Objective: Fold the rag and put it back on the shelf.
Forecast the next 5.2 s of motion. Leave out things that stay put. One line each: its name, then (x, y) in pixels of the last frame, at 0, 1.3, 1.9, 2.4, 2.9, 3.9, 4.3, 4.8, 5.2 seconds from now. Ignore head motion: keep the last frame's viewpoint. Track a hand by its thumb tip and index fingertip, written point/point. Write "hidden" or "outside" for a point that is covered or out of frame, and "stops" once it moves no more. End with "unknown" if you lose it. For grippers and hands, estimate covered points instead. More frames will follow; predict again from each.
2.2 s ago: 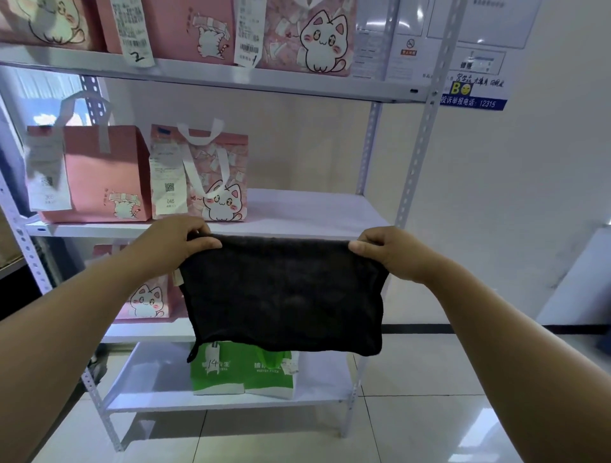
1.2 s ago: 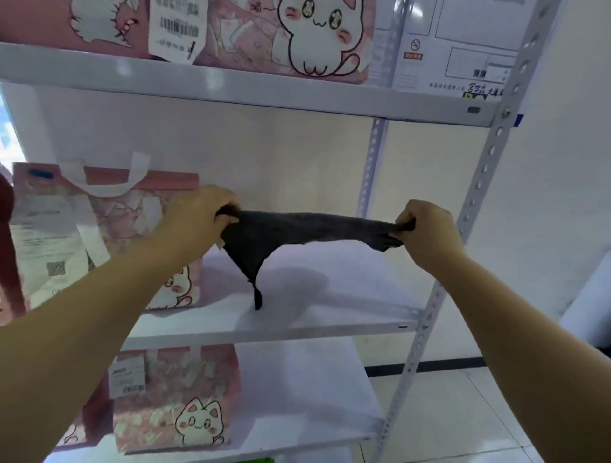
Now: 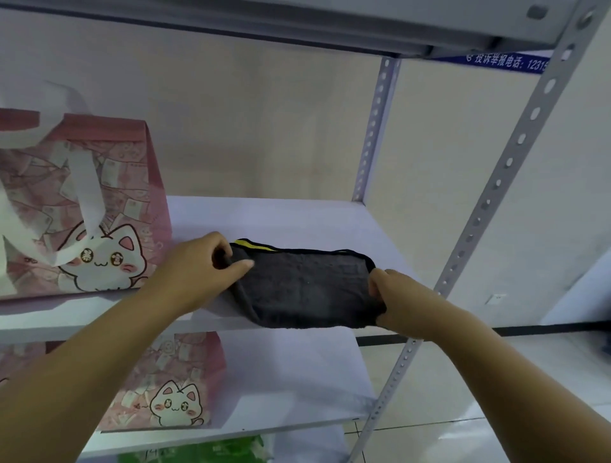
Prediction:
dark gray rag: (304, 286) (349, 289) (342, 290) (345, 291) (340, 288) (333, 199) (327, 291) (323, 280) (329, 273)
left hand: (249, 262)/(232, 258) (308, 312)/(313, 289) (308, 307)/(319, 299) (297, 306)/(306, 304) (303, 300)/(296, 306) (297, 175)/(289, 141) (291, 297)/(287, 284) (300, 257)/(298, 247) (287, 270)/(305, 256)
right hand: (375, 316)/(375, 293) (413, 273)/(393, 276) (373, 334)/(367, 313) (389, 335)/(385, 327) (383, 329)/(382, 326) (400, 159)/(389, 142) (373, 283)/(371, 281) (343, 255)/(347, 245) (352, 299)/(341, 273)

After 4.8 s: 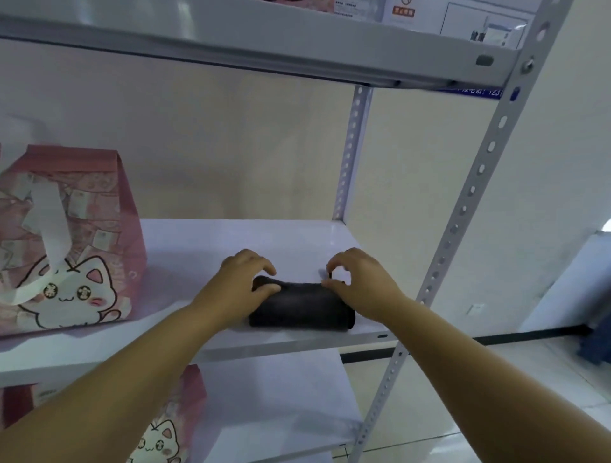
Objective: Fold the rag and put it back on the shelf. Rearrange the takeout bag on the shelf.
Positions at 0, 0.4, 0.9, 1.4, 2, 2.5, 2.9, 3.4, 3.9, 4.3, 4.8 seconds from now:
dark gray rag: (302, 305) (308, 298) (347, 287) (354, 278) (347, 289) stops
pink patterned cat bag, receipt 1: (301, 5) (301, 5) (301, 5) (301, 5) (301, 5) (301, 5) outside outside hidden (286, 200) (245, 262)
left hand: (278, 283)/(276, 272) (266, 295)/(285, 280) (329, 283)/(326, 262) (332, 281)/(334, 266) (225, 202)/(225, 191) outside outside outside unknown
right hand: (321, 278)/(326, 268) (332, 324)/(321, 297) (350, 317)/(351, 299) (351, 304)/(361, 297) (276, 172)/(291, 178) outside outside outside unknown

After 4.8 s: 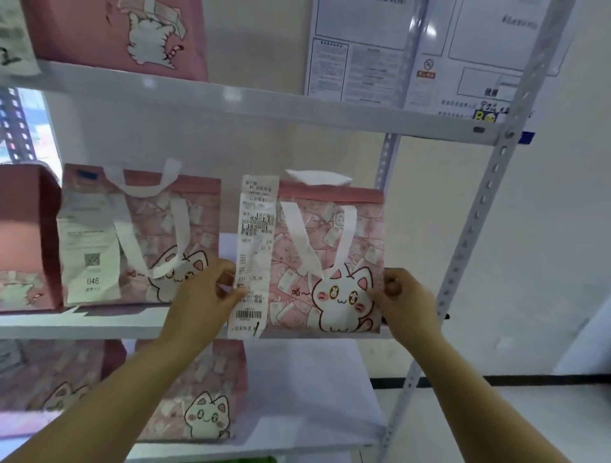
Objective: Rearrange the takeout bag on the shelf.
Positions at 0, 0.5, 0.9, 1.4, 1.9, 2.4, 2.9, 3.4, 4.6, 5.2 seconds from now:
pink patterned cat bag, receipt 3: hidden hidden hidden outside outside outside outside outside outside (323, 19)
left hand: (248, 289)/(245, 278) (251, 285)/(249, 278) (225, 264)/(218, 252) (37, 213)/(21, 197) outside outside outside unknown
right hand: (370, 286)/(376, 278) (361, 282)/(366, 280) (348, 250)/(351, 245) (167, 200)/(184, 194) outside outside outside outside outside (404, 47)/(403, 38)

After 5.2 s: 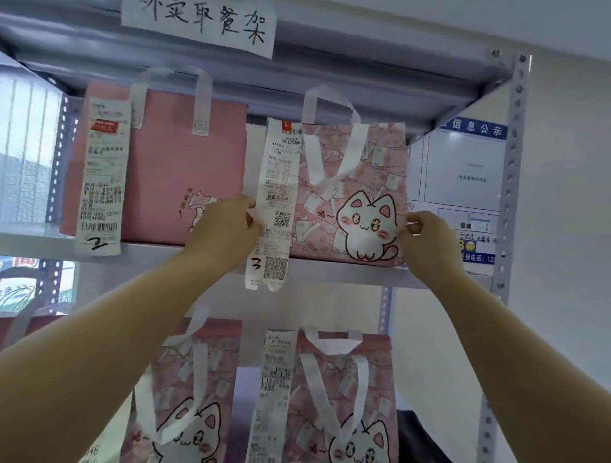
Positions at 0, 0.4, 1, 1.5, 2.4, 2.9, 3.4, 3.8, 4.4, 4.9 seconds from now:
pink patterned cat bag, receipt 1: (327, 401) (327, 401) (327, 401) (324, 401) (286, 446) outside outside outside outside outside
pink patterned cat bag, receipt 3: (332, 194) (348, 196) stops
left hand: (262, 219)/(257, 204) (271, 216)/(261, 205) (314, 391)/(310, 388) (259, 457)/(251, 429) outside outside outside outside outside outside
right hand: (403, 227)/(401, 219) (406, 223)/(412, 213) (390, 383)/(392, 372) outside/(398, 450) outside outside/(139, 443) outside outside/(8, 164) (3, 182)/(16, 177) (28, 187)/(49, 183)

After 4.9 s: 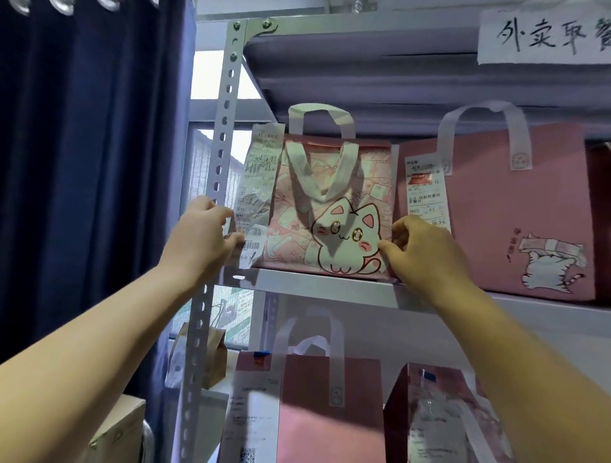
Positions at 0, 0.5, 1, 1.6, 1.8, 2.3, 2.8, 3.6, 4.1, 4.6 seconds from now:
plain pink bag, receipt 366: (305, 410) (305, 410) (305, 410) (305, 410) (305, 410) (305, 410) (305, 430) outside outside outside
left hand: (243, 233)/(231, 214) (339, 245)/(336, 232) (372, 267)/(370, 247) (401, 334)/(389, 310) (377, 397)/(366, 380) outside outside outside outside unknown
right hand: (378, 235)/(388, 230) (502, 244)/(510, 234) (519, 270)/(556, 240) (509, 321)/(512, 301) (469, 391)/(467, 373) outside outside/(383, 462) outside outside unknown

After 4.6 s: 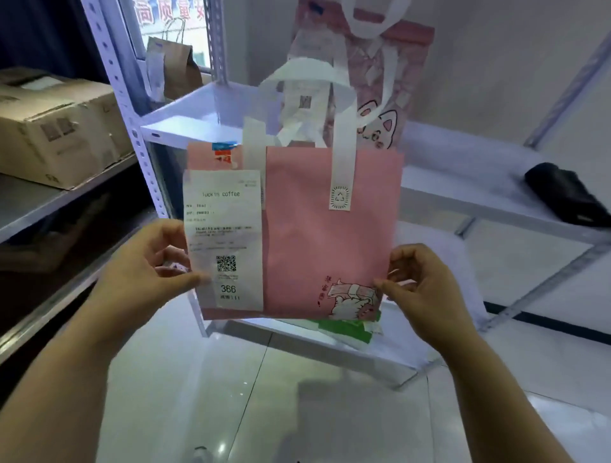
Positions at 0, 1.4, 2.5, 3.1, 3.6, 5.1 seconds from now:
plain pink bag, receipt 366: (291, 232) (437, 269) (430, 269) stops
pink patterned cat bag, receipt 046: (358, 81) (358, 81) (358, 81) (358, 81) (358, 81) (532, 123)
left hand: (210, 282)/(203, 244) (400, 277)/(402, 263) (407, 280)/(407, 271) (344, 183)/(345, 174) (300, 134)/(270, 96) (457, 172)/(454, 134)
right hand: (373, 282)/(385, 264) (477, 306)/(479, 291) (476, 286)/(473, 279) (424, 186)/(421, 180) (382, 149)/(410, 122) (552, 188)/(573, 172)

